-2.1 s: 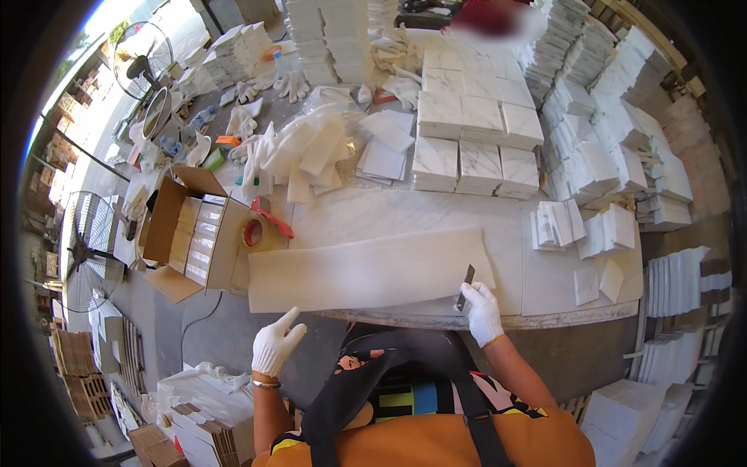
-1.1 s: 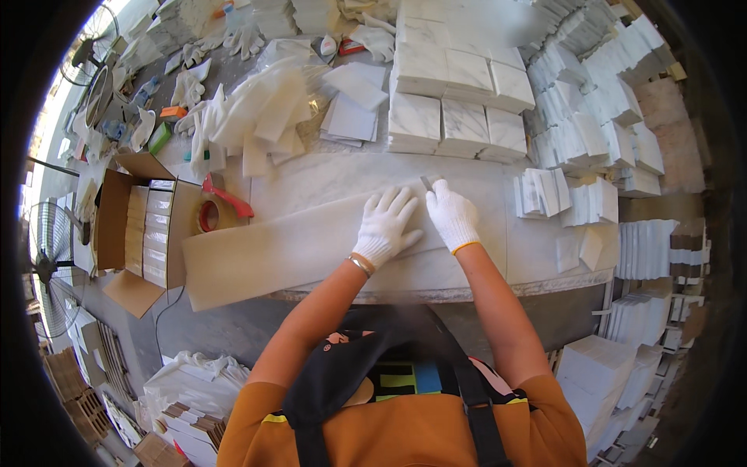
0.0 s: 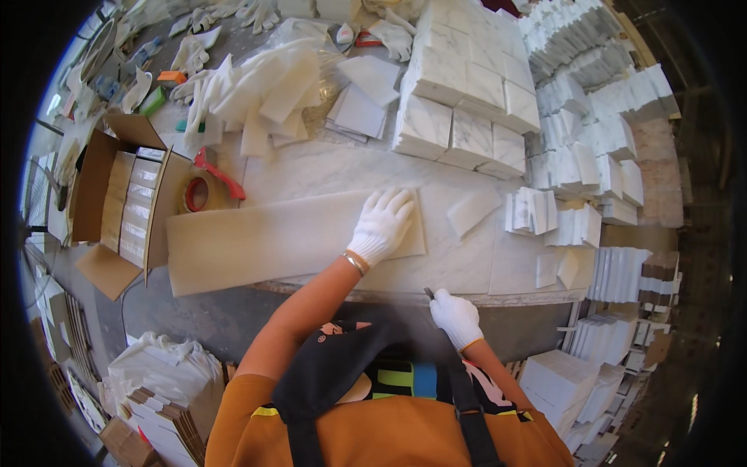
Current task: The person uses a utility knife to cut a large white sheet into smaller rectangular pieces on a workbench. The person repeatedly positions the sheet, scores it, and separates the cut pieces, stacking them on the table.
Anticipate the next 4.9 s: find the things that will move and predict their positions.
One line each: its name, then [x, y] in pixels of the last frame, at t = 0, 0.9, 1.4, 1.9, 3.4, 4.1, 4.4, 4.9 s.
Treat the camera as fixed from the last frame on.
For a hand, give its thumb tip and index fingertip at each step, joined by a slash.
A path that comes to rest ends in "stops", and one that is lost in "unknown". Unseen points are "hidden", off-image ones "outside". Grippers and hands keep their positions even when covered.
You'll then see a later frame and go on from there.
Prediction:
long white foam sheet: [298, 238] [309, 231] [310, 231] [314, 230] [311, 235] [302, 230] [320, 220] [320, 225]
utility knife blade: [431, 295] [414, 185] [415, 206] [447, 268] [427, 272] [451, 192] [423, 194] [428, 197]
left hand: [407, 221]/[410, 204] [403, 217]/[406, 206] [402, 215]/[406, 206] [410, 218]/[414, 202] [396, 207]/[395, 191] [381, 216]/[386, 201] [401, 206]/[404, 187] [381, 217]/[384, 196]
right hand: [437, 294]/[443, 294] [414, 191]/[424, 192] [419, 212]/[424, 212] [446, 276]/[454, 279] [431, 275]/[438, 277] [448, 198]/[445, 202] [426, 204]/[423, 208] [426, 204]/[428, 207]

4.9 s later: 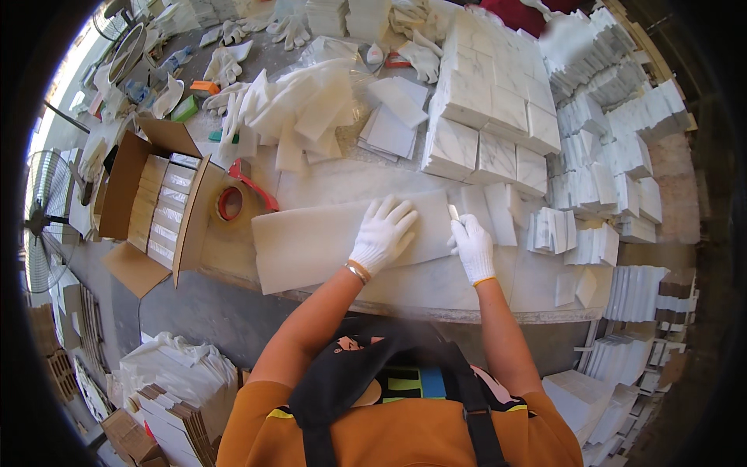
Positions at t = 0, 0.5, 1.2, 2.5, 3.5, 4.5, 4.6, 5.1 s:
long white foam sheet: [350, 239] [350, 239] [355, 241] [353, 240] [358, 240] [361, 230] [362, 232] [368, 225]
utility knife blade: [455, 216] [423, 196] [442, 301] [427, 210] [435, 301] [436, 212] [436, 212] [413, 206]
left hand: [410, 234]/[414, 213] [411, 232]/[415, 212] [413, 234]/[415, 214] [392, 235]/[396, 215] [394, 234]/[397, 216] [408, 222]/[413, 201] [400, 227]/[405, 205] [375, 253]/[379, 228]
right hand: [453, 222]/[455, 226] [425, 200]/[432, 200] [448, 300]/[454, 302] [426, 219]/[430, 221] [439, 301]/[445, 301] [435, 218]/[436, 221] [435, 219]/[436, 223] [417, 213]/[424, 211]

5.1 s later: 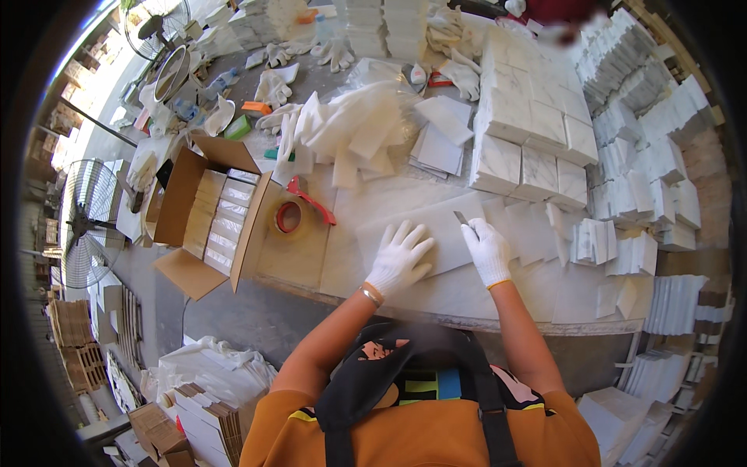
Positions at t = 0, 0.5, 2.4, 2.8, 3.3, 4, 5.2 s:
long white foam sheet: [420, 239] [422, 239] [412, 243] [400, 243] [391, 246] [383, 247] [359, 242]
utility knife blade: [462, 221] [466, 207] [445, 214] [450, 309] [425, 208] [435, 305] [385, 205]
left hand: [426, 265]/[430, 242] [447, 246]/[450, 222] [432, 236]/[433, 228] [420, 241]/[427, 230] [406, 234]/[409, 222] [400, 235]/[405, 221] [376, 239]/[377, 224]
right hand: [466, 227]/[472, 225] [466, 212]/[472, 214] [448, 221]/[452, 221] [454, 309]/[462, 310] [428, 213]/[434, 214] [435, 309]/[445, 309] [388, 213]/[396, 211]

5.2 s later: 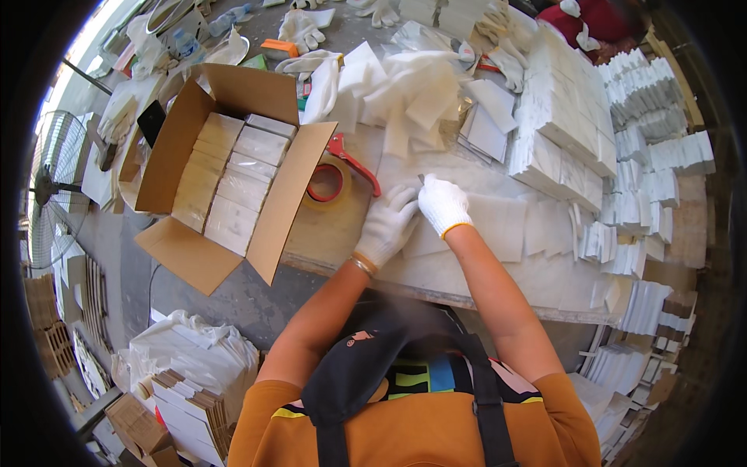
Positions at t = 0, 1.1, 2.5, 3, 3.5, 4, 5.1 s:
long white foam sheet: [400, 218] [416, 192] stops
utility knife blade: [423, 180] [444, 183] hidden hidden hidden hidden hidden
left hand: [415, 216]/[420, 201] [413, 242]/[417, 218] [394, 297]/[399, 318] [346, 327]/[358, 319] [360, 281]/[369, 314] [427, 285]/[426, 289] [423, 273]/[424, 269]
right hand: [428, 190]/[431, 188] [451, 197]/[449, 186] [396, 289]/[381, 272] [377, 298]/[383, 313] [433, 290]/[416, 303] [472, 282]/[423, 276] [488, 243]/[437, 235]

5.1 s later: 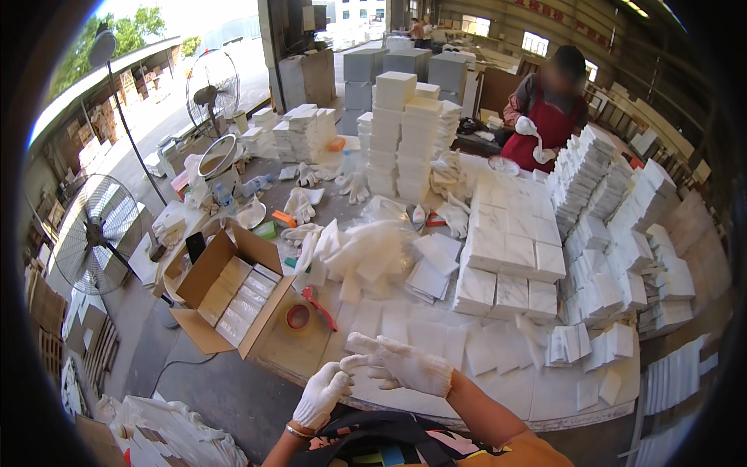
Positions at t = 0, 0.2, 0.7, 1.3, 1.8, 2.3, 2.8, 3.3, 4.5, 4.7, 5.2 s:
left hand: [343, 371]/[352, 373] [359, 377]/[364, 383] [343, 370]/[352, 382] [310, 352]/[323, 364] [348, 339]/[346, 330] [409, 358]/[399, 320] [383, 362]/[394, 373] [372, 370]/[391, 377] [370, 352]/[396, 337] [388, 370]/[410, 348] [372, 358]/[390, 344]
right hand: [376, 345]/[351, 344] [369, 350]/[345, 349] [388, 333]/[353, 336] [388, 356]/[361, 344] [419, 375]/[403, 366] [405, 359]/[400, 367] [413, 369]/[410, 364] [422, 362]/[422, 360] [414, 364]/[414, 373] [404, 372]/[406, 379] [393, 334]/[394, 331]

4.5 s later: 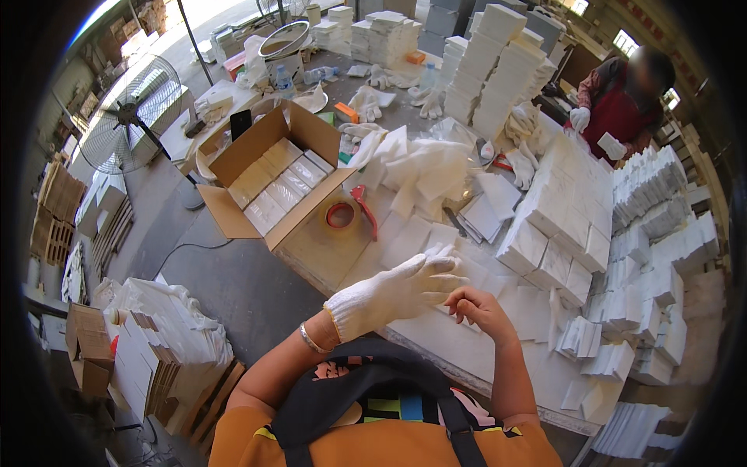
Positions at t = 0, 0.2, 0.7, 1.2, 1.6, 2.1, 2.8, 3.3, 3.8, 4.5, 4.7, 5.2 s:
left hand: [420, 274]/[456, 266] [430, 299]/[462, 283] [413, 281]/[438, 271] [278, 325]/[302, 321] [219, 328]/[219, 317] [180, 319]/[179, 315] [132, 284]/[135, 288] [120, 246]/[123, 249] [107, 247]/[109, 250] [111, 205]/[114, 204] [114, 204]/[117, 207] [128, 165]/[130, 167]
right hand: [457, 301]/[451, 310] [444, 307]/[440, 314] [447, 262]/[446, 259] [446, 232]/[460, 227] [312, 226]/[312, 220] [164, 240]/[164, 238] [188, 221]/[191, 219] [189, 216]/[192, 216] [153, 216]/[156, 218] [147, 200]/[149, 201] [152, 178]/[155, 180] [168, 170]/[169, 173]

